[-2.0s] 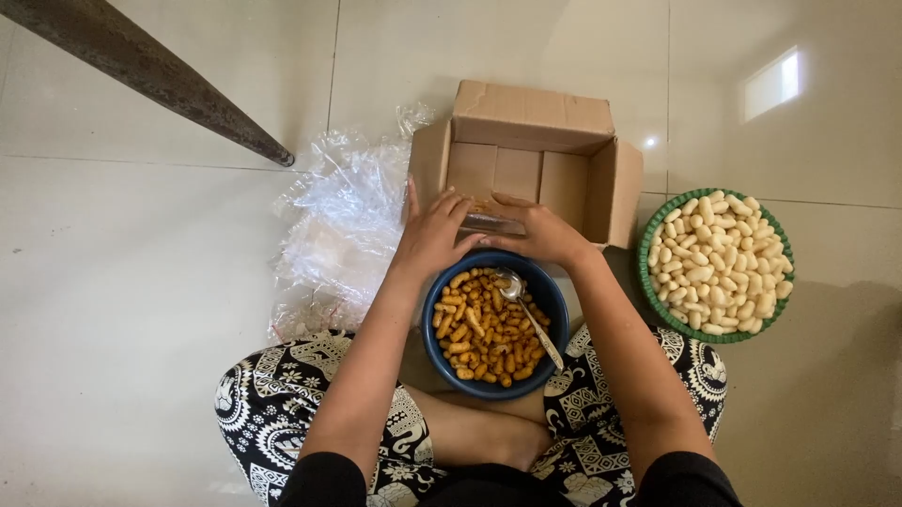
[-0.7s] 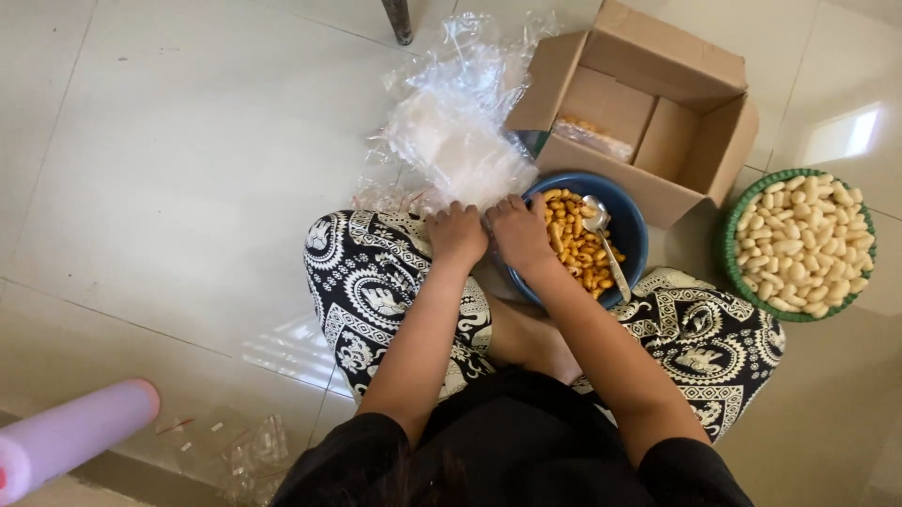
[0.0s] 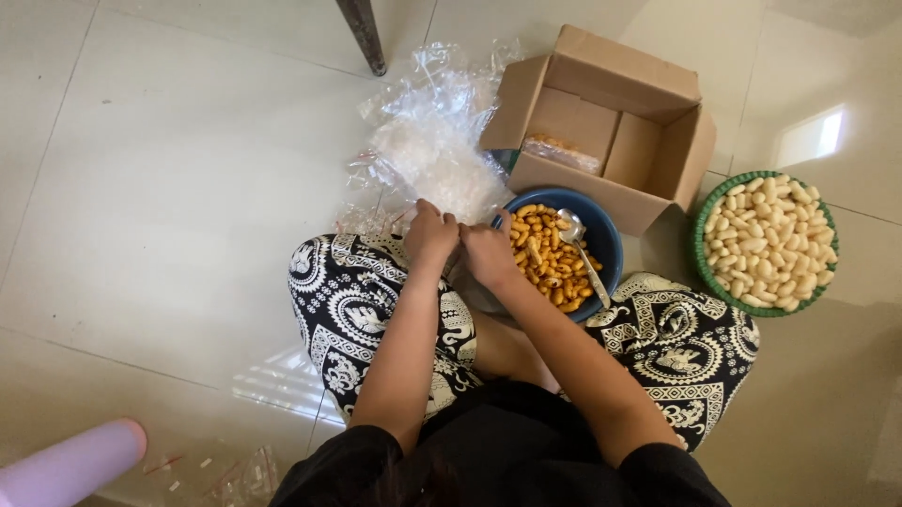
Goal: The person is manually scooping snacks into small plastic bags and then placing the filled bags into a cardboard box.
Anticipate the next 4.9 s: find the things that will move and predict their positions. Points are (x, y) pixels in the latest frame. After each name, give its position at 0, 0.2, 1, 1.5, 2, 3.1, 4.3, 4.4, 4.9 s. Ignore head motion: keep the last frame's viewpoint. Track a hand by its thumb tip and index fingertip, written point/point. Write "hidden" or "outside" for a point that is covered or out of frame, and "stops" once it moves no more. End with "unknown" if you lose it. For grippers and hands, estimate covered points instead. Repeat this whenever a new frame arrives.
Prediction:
small clear plastic bag: (454, 218) (450, 226) (499, 241) (504, 250) (502, 252) (510, 311) (523, 300) (520, 296) (495, 274)
left hand: (446, 217)/(436, 216) (442, 206)/(423, 211) (497, 283)/(498, 281) (472, 281)/(480, 281) (482, 283)/(482, 282) (500, 332)/(517, 328) (487, 312)/(496, 311) (483, 308)/(501, 307) (491, 298)/(487, 252)
right hand: (466, 240)/(463, 230) (462, 260)/(458, 244) (511, 295)/(537, 278) (501, 303)/(509, 296) (521, 301)/(506, 276) (518, 293)/(519, 299) (545, 285)/(537, 292) (539, 282)/(532, 289) (508, 292)/(501, 267)

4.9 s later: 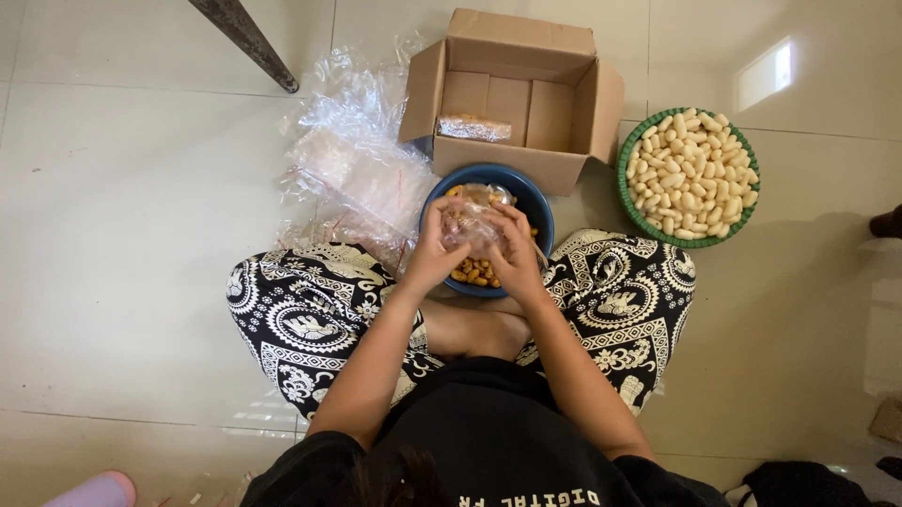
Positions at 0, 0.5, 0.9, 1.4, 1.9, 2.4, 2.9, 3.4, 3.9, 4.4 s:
left hand: (469, 247)/(465, 199) (453, 226)/(460, 215) (472, 239)/(466, 209) (458, 225)/(475, 210) (455, 234)/(481, 207) (457, 232)/(439, 241) (455, 225)/(456, 225) (466, 241)/(468, 221) (452, 235)/(468, 229) (442, 216)/(456, 237)
right hand: (488, 243)/(480, 216) (509, 224)/(508, 228) (493, 235)/(493, 252) (502, 238)/(509, 233) (496, 248)/(488, 240) (511, 221)/(515, 219) (491, 241)/(486, 239) (488, 239)/(511, 220) (557, 223)/(550, 210) (522, 217)/(505, 210)

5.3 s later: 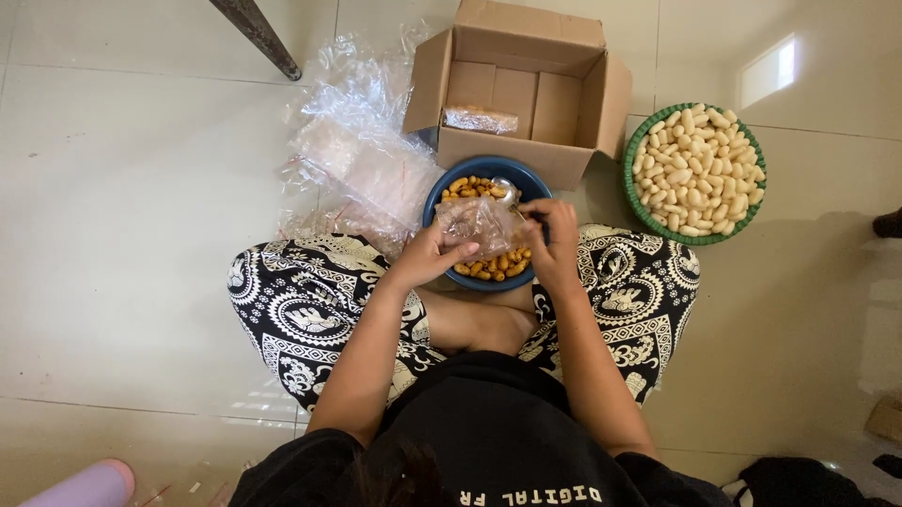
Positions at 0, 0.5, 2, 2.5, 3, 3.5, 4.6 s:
small clear plastic bag: (478, 225) (489, 233) (489, 197) (469, 210) (481, 224) (481, 222) (494, 210)
left hand: (469, 246)/(465, 213) (463, 240)/(465, 200) (486, 260)/(500, 234) (437, 215)/(430, 192) (445, 219)/(458, 201) (440, 225)/(454, 200) (450, 233)/(468, 202)
right hand: (526, 217)/(523, 210) (539, 190)/(532, 197) (509, 228)/(498, 196) (505, 232)/(497, 228) (510, 207)/(524, 184) (560, 189)/(578, 186) (519, 240)/(514, 194)

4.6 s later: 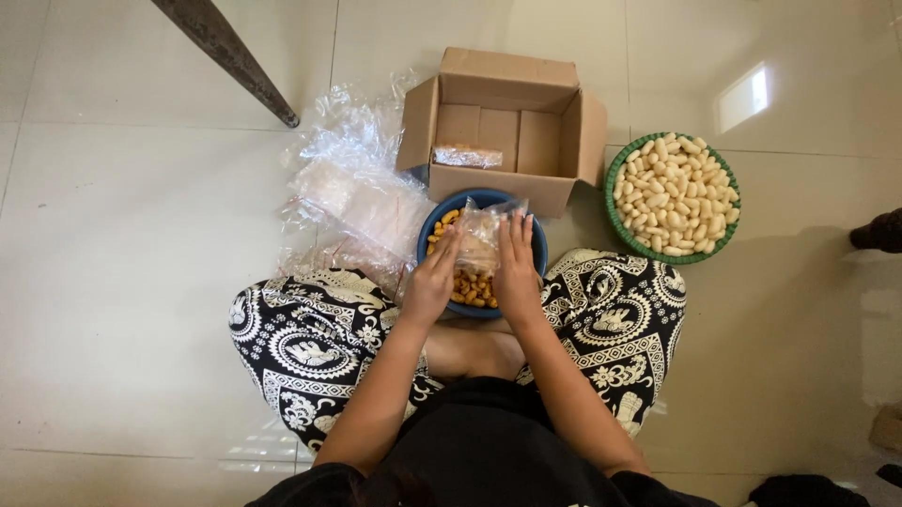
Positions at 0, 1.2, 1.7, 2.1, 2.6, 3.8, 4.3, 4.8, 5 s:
small clear plastic bag: (485, 235) (477, 237) (469, 234) (474, 227) (479, 231) (460, 224) (485, 231) (488, 234) (476, 230)
left hand: (444, 259)/(459, 229) (474, 267)/(458, 282) (470, 258)/(465, 264) (460, 256)/(466, 261) (474, 267)/(477, 272) (465, 268)/(463, 256) (471, 268)/(473, 253) (479, 269)/(465, 249) (446, 249)/(445, 245)
right hand: (511, 263)/(503, 219) (498, 261)/(495, 251) (495, 248)/(496, 254) (523, 238)/(511, 246) (513, 242)/(513, 240) (511, 245)/(517, 218) (509, 248)/(516, 222) (491, 252)/(480, 246) (506, 251)/(495, 240)

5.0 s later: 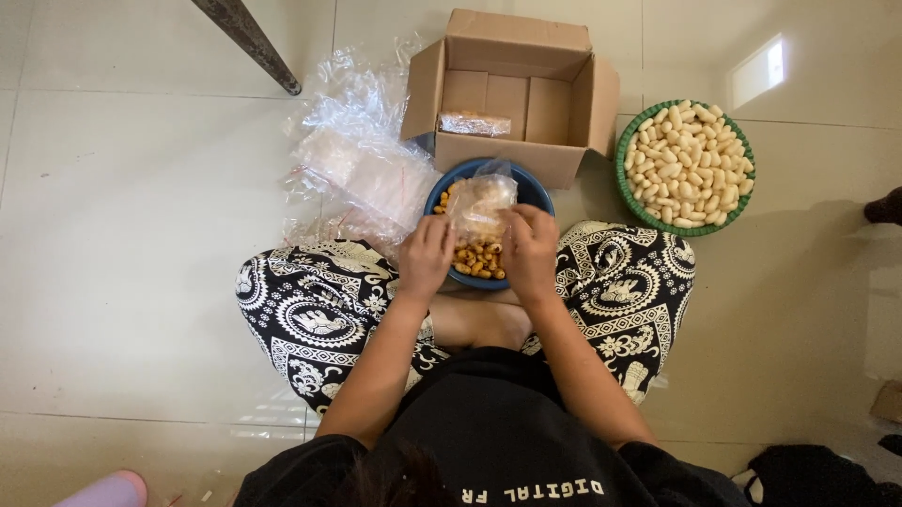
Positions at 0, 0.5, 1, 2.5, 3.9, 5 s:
small clear plastic bag: (481, 204) (486, 194) (481, 201) (475, 238) (458, 225) (458, 225)
metal spoon: (508, 199) (508, 199) (508, 199) (508, 199) (528, 195) (524, 203)
left hand: (449, 224)/(448, 220) (450, 226)/(459, 207) (449, 212)/(437, 226) (488, 275)/(461, 193) (472, 247)/(425, 175) (472, 247)/(436, 179)
right hand: (511, 226)/(500, 214) (515, 220)/(514, 208) (480, 226)/(481, 230) (501, 232)/(488, 208) (565, 188)/(538, 191) (575, 186)/(541, 194)

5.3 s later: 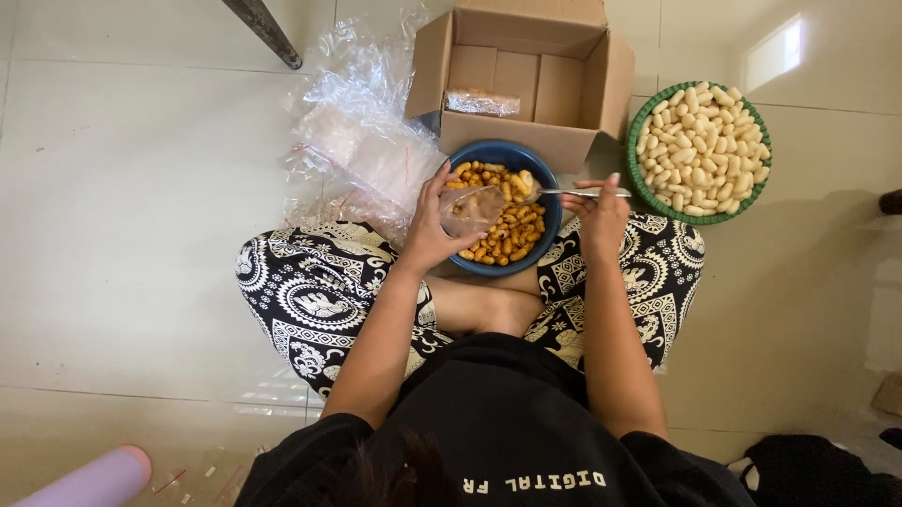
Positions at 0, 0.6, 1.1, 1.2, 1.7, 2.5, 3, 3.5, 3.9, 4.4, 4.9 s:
metal spoon: (561, 192) (520, 203) (546, 217) (549, 237) (539, 219) (545, 191) (539, 187) (548, 193) (574, 193) (517, 199) (552, 180)
left hand: (484, 231)/(450, 162) (495, 232)/(465, 166) (484, 213)/(433, 152) (485, 215)/(435, 152) (486, 222)/(448, 156) (483, 227)/(449, 161) (486, 228)/(454, 162) (480, 230)/(451, 164) (482, 232)/(460, 168) (488, 226)/(465, 166) (481, 228)/(465, 177)
right hand: (623, 177)/(584, 183) (560, 194)/(537, 199) (612, 197)/(581, 218) (575, 212)/(551, 236) (568, 198)/(543, 214) (582, 177)/(558, 187) (562, 172)/(540, 186) (594, 175)/(562, 186) (639, 183)/(605, 187) (544, 190)/(524, 200) (573, 180)/(559, 178)

